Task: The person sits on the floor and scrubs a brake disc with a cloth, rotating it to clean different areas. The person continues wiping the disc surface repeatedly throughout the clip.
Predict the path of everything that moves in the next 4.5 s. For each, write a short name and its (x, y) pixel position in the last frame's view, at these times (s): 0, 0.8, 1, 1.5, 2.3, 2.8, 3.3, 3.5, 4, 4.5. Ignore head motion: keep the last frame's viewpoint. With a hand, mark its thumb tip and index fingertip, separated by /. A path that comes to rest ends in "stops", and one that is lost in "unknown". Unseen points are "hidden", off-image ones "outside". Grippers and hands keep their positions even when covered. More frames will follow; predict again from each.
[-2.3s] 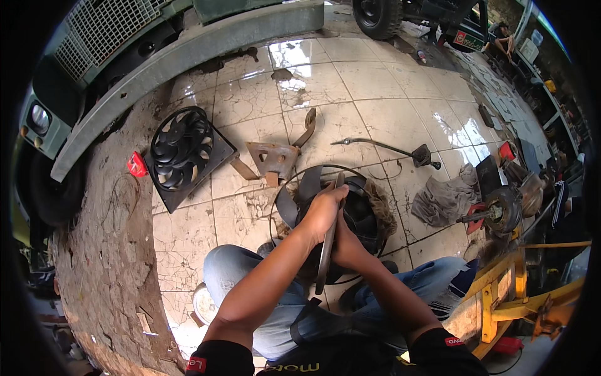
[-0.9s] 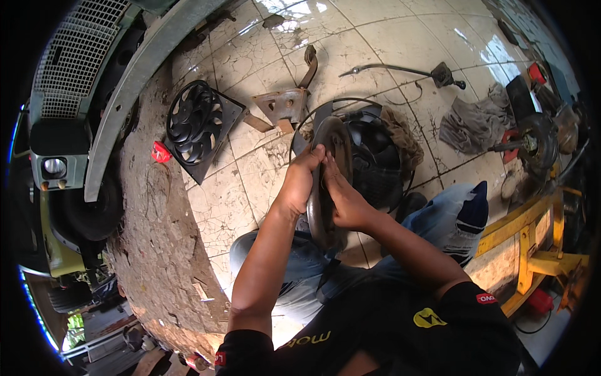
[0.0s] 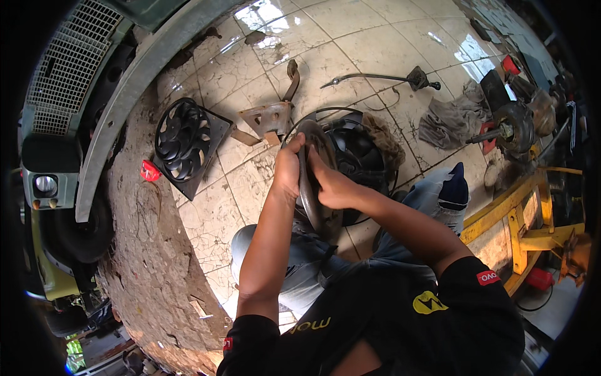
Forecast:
left hand: (297, 136)/(313, 142) (305, 132)/(319, 136) (303, 133)/(318, 137) (316, 127)/(326, 134) (319, 132)/(329, 139) (323, 128)/(334, 139) (310, 134)/(324, 137) (306, 133)/(321, 135) (307, 137)/(321, 137) (306, 143)/(320, 142)
right hand: (318, 189)/(311, 148) (321, 193)/(314, 148) (321, 191)/(313, 146) (330, 184)/(321, 140) (331, 194)/(323, 148) (334, 188)/(323, 147) (319, 187)/(320, 141) (322, 203)/(317, 158) (316, 188)/(318, 140) (323, 205)/(319, 157)

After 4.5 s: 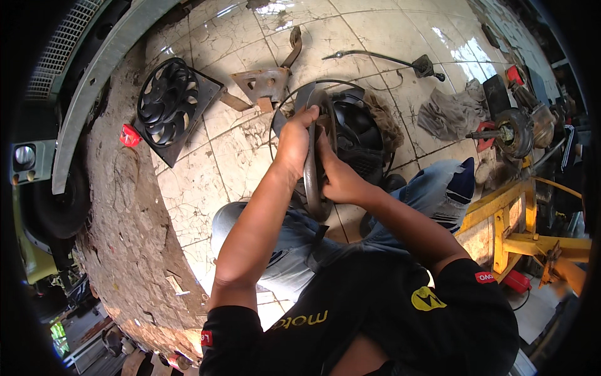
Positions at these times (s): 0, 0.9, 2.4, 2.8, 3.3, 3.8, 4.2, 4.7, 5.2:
left hand: (314, 108)/(328, 110) (308, 97)/(324, 101) (324, 106)/(337, 105) (322, 106)/(334, 104) (318, 102)/(332, 102) (317, 101)/(331, 101) (315, 101)/(328, 102) (324, 97)/(336, 103) (328, 99)/(337, 107)
right hand: (320, 179)/(322, 126) (321, 167)/(321, 123) (339, 129)/(332, 126) (326, 131)/(330, 119) (327, 123)/(329, 114) unknown

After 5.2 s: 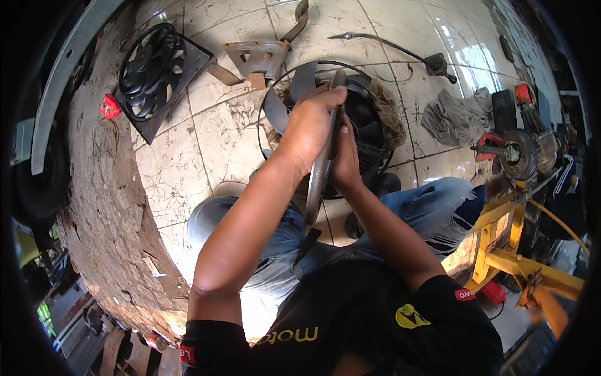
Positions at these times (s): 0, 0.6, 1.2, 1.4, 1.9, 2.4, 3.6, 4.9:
left hand: (338, 91)/(347, 101) (338, 94)/(350, 98) (327, 85)/(341, 94) (325, 88)/(342, 97) (328, 88)/(346, 95) (320, 85)/(336, 93) (318, 87)/(335, 94) (318, 89)/(330, 90)
right hand: (345, 127)/(334, 111) (341, 116)/(320, 111) unknown

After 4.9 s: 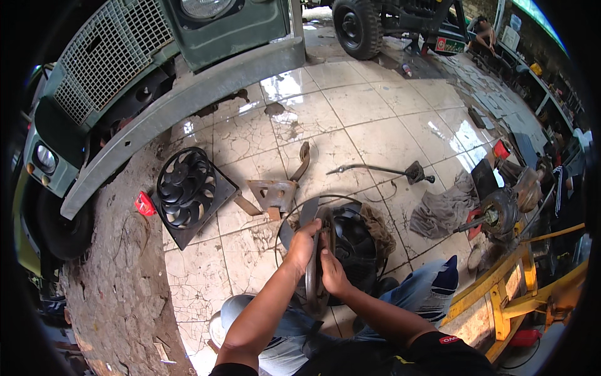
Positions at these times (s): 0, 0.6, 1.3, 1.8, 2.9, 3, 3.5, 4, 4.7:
right hand: (324, 250)/(320, 236) (331, 253)/(323, 239) (323, 249)/(321, 234) (319, 251)/(319, 236) (313, 255)/(315, 238) unknown

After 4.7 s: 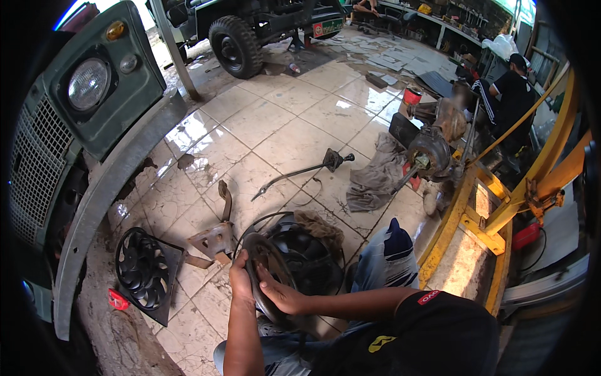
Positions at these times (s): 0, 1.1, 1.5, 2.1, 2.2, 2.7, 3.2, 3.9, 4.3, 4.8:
right hand: (262, 284)/(258, 266) (262, 279)/(260, 262) (266, 284)/(264, 265) (261, 266)/(260, 252) (261, 278)/(260, 262) unknown

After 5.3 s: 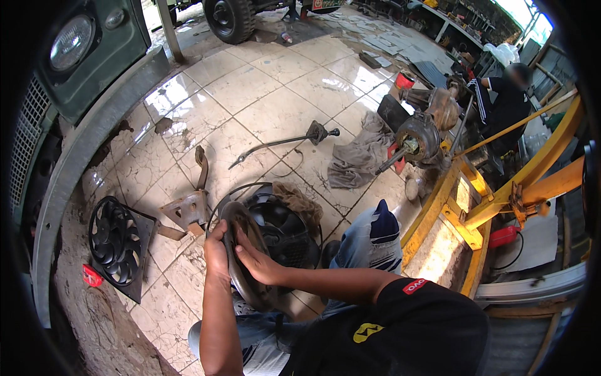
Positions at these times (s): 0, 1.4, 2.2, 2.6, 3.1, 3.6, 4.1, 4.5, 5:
round metal brake disc: (247, 256) (247, 255) (249, 255) (247, 255) (247, 255) (245, 255) (260, 259) (258, 263) (257, 264)
left hand: (222, 221)/(233, 219) (217, 219)/(233, 219) (220, 219)/(234, 217) (216, 219)/(230, 219) (220, 221)/(233, 221) (224, 217)/(238, 215) (230, 209)/(241, 211) stops

